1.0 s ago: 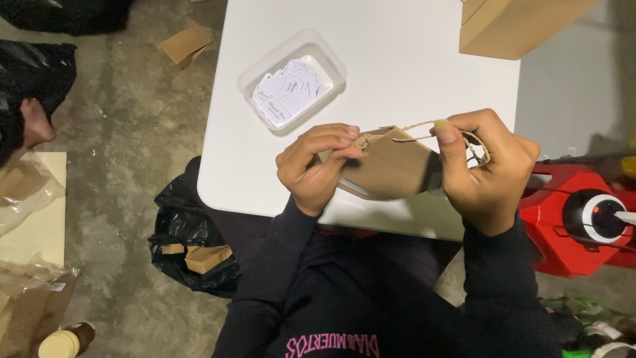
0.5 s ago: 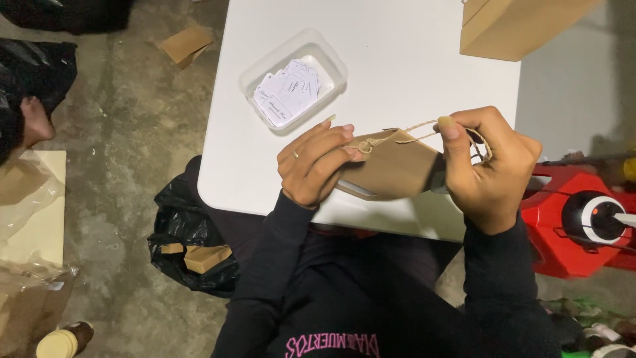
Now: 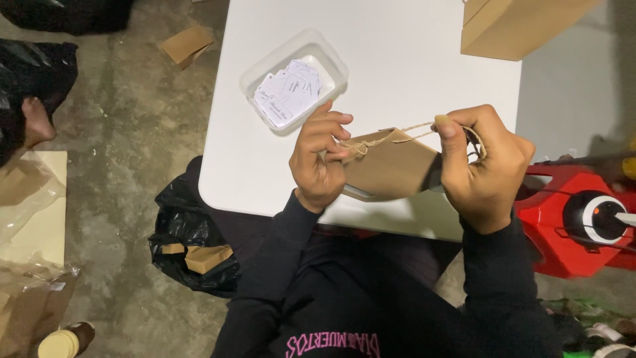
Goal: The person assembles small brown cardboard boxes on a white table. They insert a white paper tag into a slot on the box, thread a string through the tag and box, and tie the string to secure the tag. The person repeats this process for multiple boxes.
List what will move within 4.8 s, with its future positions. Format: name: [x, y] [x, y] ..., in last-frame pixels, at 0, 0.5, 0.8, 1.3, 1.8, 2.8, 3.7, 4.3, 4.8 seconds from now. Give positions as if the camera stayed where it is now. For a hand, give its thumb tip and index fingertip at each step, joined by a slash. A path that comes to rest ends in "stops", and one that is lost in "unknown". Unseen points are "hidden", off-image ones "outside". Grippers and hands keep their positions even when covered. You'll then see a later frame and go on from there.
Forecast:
small brown cardboard box: [390, 167] [390, 166] [391, 165] [391, 165] [392, 165] [390, 181] [389, 176] [395, 169] [412, 171]
knotted twine string: [412, 130] [414, 128] [415, 127] [415, 126] [417, 127] [399, 160] [412, 150] [416, 146] [436, 136]
left hand: [337, 141]/[340, 151] [357, 149]/[341, 145] [350, 145]/[346, 146] [366, 144]/[355, 154] [355, 143]/[346, 156] [362, 150]/[352, 157] [358, 173]/[348, 143] [399, 150]/[387, 127] [394, 165]/[388, 145]
right hand: [449, 117]/[446, 131] [455, 114]/[449, 131] [454, 113]/[450, 129] [455, 116]/[453, 133] [460, 114]/[451, 129] [417, 156]/[429, 172] [438, 125]/[440, 143] [412, 212]/[426, 135] [499, 120]/[500, 103]

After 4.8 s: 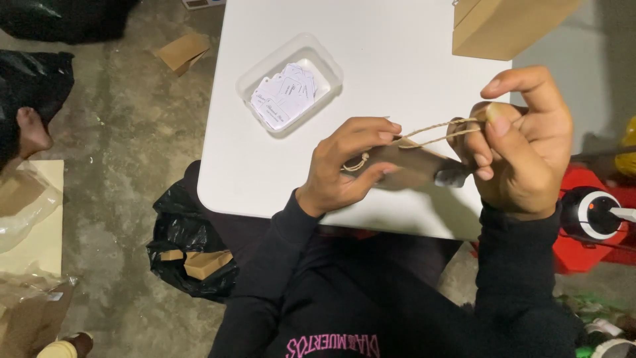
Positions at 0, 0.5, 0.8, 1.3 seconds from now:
left hand: [390, 162]/[383, 142] [377, 156]/[374, 145] [384, 155]/[369, 143] [390, 159]/[386, 131]
right hand: [489, 115]/[490, 99] [480, 124]/[489, 108] [530, 125]/[540, 103] [465, 114]/[489, 88]

